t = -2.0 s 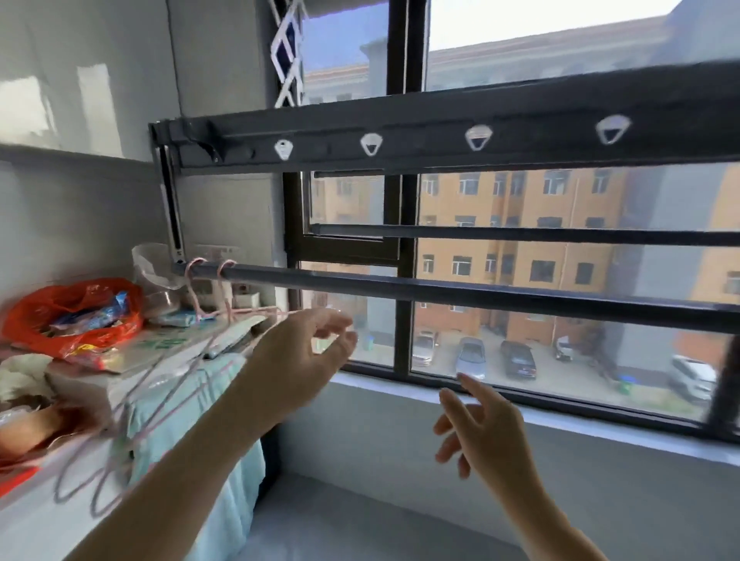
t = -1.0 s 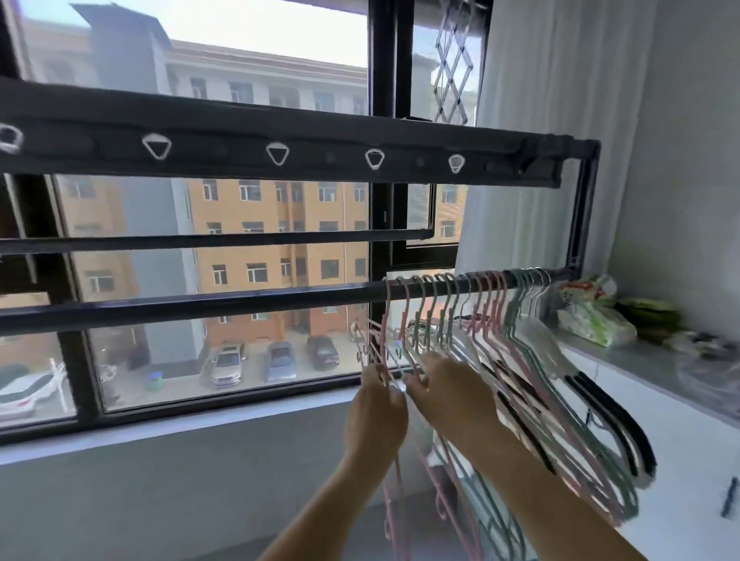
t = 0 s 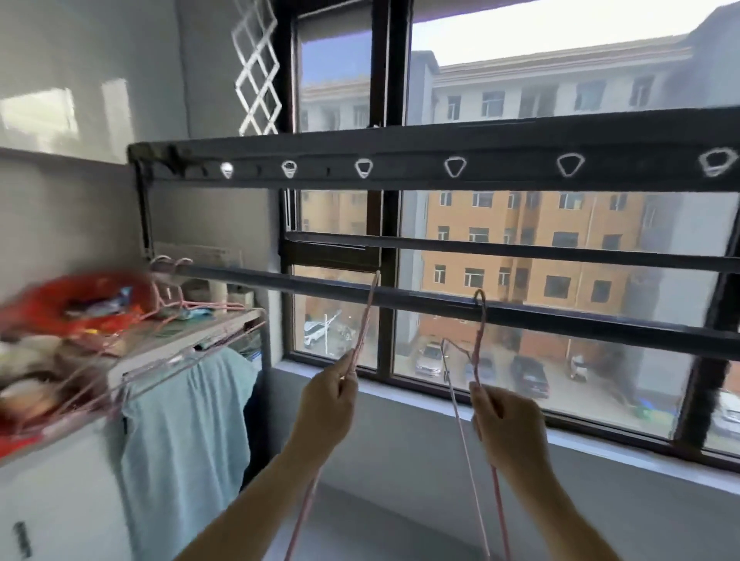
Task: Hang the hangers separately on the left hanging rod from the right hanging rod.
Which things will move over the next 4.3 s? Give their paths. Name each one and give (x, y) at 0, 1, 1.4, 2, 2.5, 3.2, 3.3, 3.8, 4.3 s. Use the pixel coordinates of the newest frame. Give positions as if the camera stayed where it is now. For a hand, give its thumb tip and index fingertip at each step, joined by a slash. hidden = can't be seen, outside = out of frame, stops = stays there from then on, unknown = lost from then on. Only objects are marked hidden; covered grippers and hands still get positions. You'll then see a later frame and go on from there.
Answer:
pink wire hanger: (330, 428) (191, 368) (189, 368) (177, 365) stops
pink wire hanger: (476, 434) (241, 371) (227, 368) (211, 377) stops
green wire hanger: hidden hidden hidden hidden outside outside outside (710, 509) (378, 416)
green wire hanger: hidden hidden hidden hidden outside outside outside outside (488, 427)
left hand: (349, 368)/(356, 345) (201, 323)/(212, 316) (203, 328)/(213, 316) (231, 309)/(237, 298) (667, 436)/(658, 419) outside outside (673, 461)/(680, 425) (378, 386)/(387, 361)
right hand: (475, 381)/(479, 427) (246, 330)/(237, 353) (231, 327)/(226, 348) (272, 346)/(283, 363) outside/(739, 425) outside outside outside (485, 378)/(482, 402)

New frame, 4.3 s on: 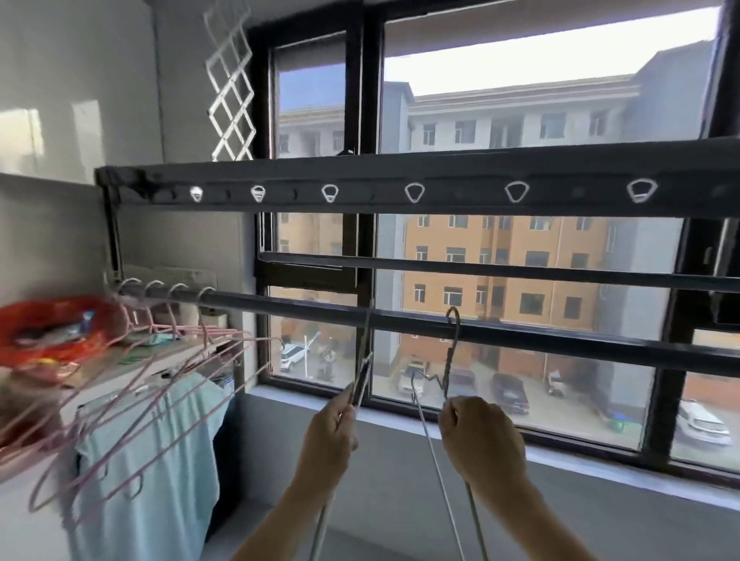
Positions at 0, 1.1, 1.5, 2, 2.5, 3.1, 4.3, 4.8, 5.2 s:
green wire hanger: (345, 440) (223, 424) (224, 428) (211, 415) stops
green wire hanger: (451, 445) (282, 422) (282, 422) (257, 429) stops
green wire hanger: hidden hidden hidden hidden outside outside (353, 463) (315, 451) (306, 449)
green wire hanger: hidden hidden hidden hidden outside outside (445, 467) (396, 455) (378, 454)
left hand: (347, 408)/(356, 382) (218, 380)/(228, 361) (222, 380)/(230, 367) (352, 382)/(347, 360) outside outside (360, 402)/(361, 383) (326, 394)/(326, 370) (318, 391)/(317, 368)
right hand: (451, 396)/(450, 420) (281, 382)/(277, 381) (260, 366)/(274, 378) (371, 393)/(388, 379) outside outside (440, 398)/(439, 416) (392, 391)/(394, 406) (379, 396)/(378, 403)

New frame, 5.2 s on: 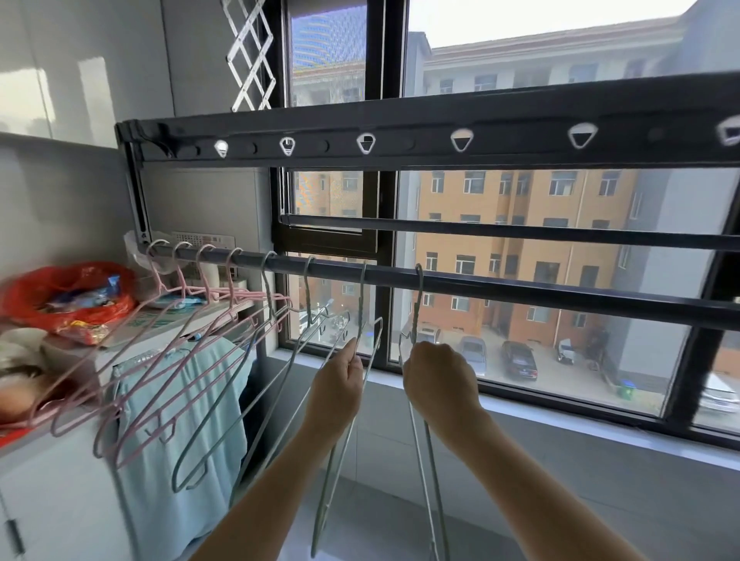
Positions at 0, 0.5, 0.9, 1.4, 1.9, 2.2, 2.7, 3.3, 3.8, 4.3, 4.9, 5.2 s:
green wire hanger: (421, 416) (402, 419) (412, 421) stops
white and black hanger: hidden hidden hidden outside outside outside outside (473, 437) (437, 425) (424, 414) stops
pink wire hanger: hidden hidden hidden hidden outside outside outside (551, 434) (525, 427) (492, 427) stops
left hand: (355, 354)/(352, 331) (349, 357)/(342, 333) (412, 355)/(396, 329) outside outside outside (729, 430)/(719, 394) (480, 378)/(480, 340) (452, 372)/(453, 338) (632, 387)/(597, 344) outside outside
right hand: (419, 360)/(418, 367) (402, 361)/(402, 367) (449, 378)/(464, 374) outside outside outside outside (579, 388)/(567, 414) (543, 379)/(531, 403) (630, 410)/(622, 375) outside outside

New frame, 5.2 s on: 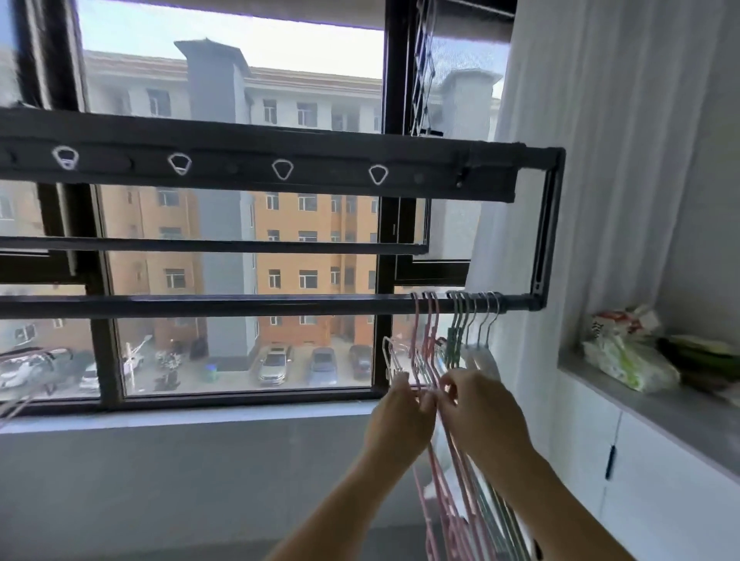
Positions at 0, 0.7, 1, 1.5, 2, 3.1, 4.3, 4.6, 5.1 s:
pink wire hanger: (419, 428) (218, 428) (66, 440) outside outside (1, 446) stops
pink wire hanger: (445, 428) (314, 417) (196, 418) (97, 431) (92, 439) (65, 447) stops
pink wire hanger: hidden (442, 403) (442, 403) hidden hidden (439, 432) (153, 452) (120, 456) (131, 452)
green wire hanger: hidden hidden hidden hidden hidden (461, 433) (311, 429) (227, 438) (191, 444)
left hand: (431, 387)/(415, 381) (225, 387)/(238, 357) (82, 389)/(101, 359) (3, 400)/(19, 371) (11, 403)/(7, 378) (442, 394)/(450, 410) (141, 405)/(164, 395) (111, 411)/(136, 390) (125, 409)/(139, 377)
right hand: (429, 384)/(434, 379) (310, 362)/(316, 373) (198, 365)/(202, 379) (89, 382)/(97, 393) (54, 386)/(86, 394) (441, 390)/(452, 376) (315, 383)/(322, 392) (225, 385)/(233, 395) (192, 392)/(195, 393)

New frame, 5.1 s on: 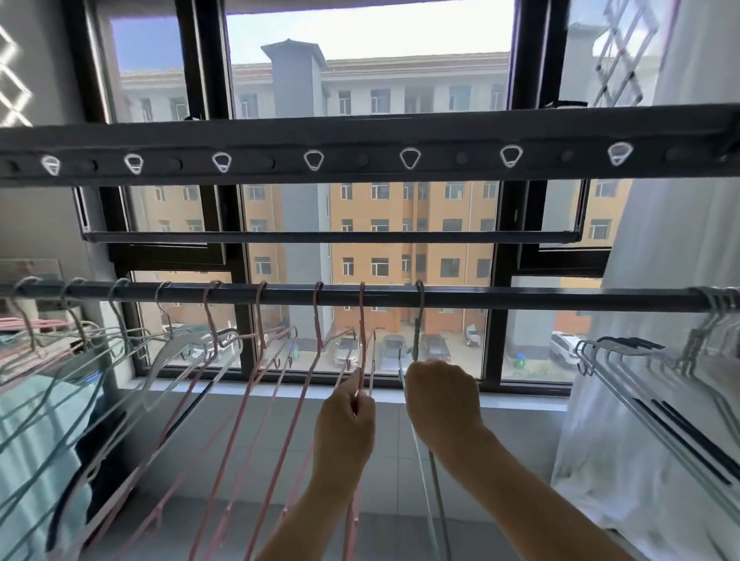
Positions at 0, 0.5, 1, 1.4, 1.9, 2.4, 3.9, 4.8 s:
pink wire hanger: (358, 428) (373, 425) (381, 428) stops
green wire hanger: (420, 428) (442, 432) (432, 432) stops
green wire hanger: (671, 422) (671, 422) (671, 422) (671, 422) (694, 450) (647, 451) (509, 446) (534, 449)
green wire hanger: (688, 422) (688, 422) (688, 422) (688, 422) (730, 455) (735, 455) (660, 467) (660, 467)
left hand: (361, 390)/(362, 361) (377, 389)/(375, 362) (485, 369)/(456, 335) (689, 428)/(667, 407) (698, 400)/(699, 410) (657, 384)/(660, 398) (545, 391)/(492, 358) (567, 413)/(540, 373)
right hand: (416, 379)/(414, 380) (433, 390)/(434, 384) (517, 385)/(526, 378) (708, 400)/(707, 399) (723, 392)/(716, 399) (705, 381)/(700, 388) (609, 391)/(613, 377) (721, 427)/(712, 425)

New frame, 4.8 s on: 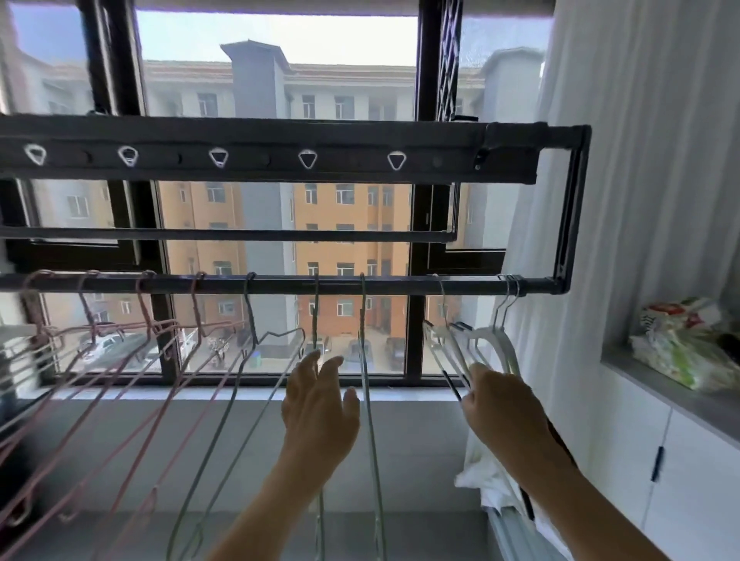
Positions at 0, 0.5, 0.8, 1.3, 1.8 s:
green wire hanger: (318, 416) (301, 421) (301, 420) (311, 410) (300, 412)
white and black hanger: (468, 399) (432, 410) stops
white and black hanger: (509, 393) (509, 393) (507, 406) (505, 399) (486, 403)
white and black hanger: (526, 393) (526, 393) (525, 407) (529, 401) (515, 405)
left hand: (351, 383)/(338, 350) (319, 404)/(315, 368) (322, 406)/(316, 373) (333, 401)/(315, 370) (319, 401)/(308, 371)
right hand: (477, 390)/(475, 389) (431, 382)/(441, 380) (498, 376)/(514, 365) (495, 378)/(503, 336) (480, 378)/(486, 335)

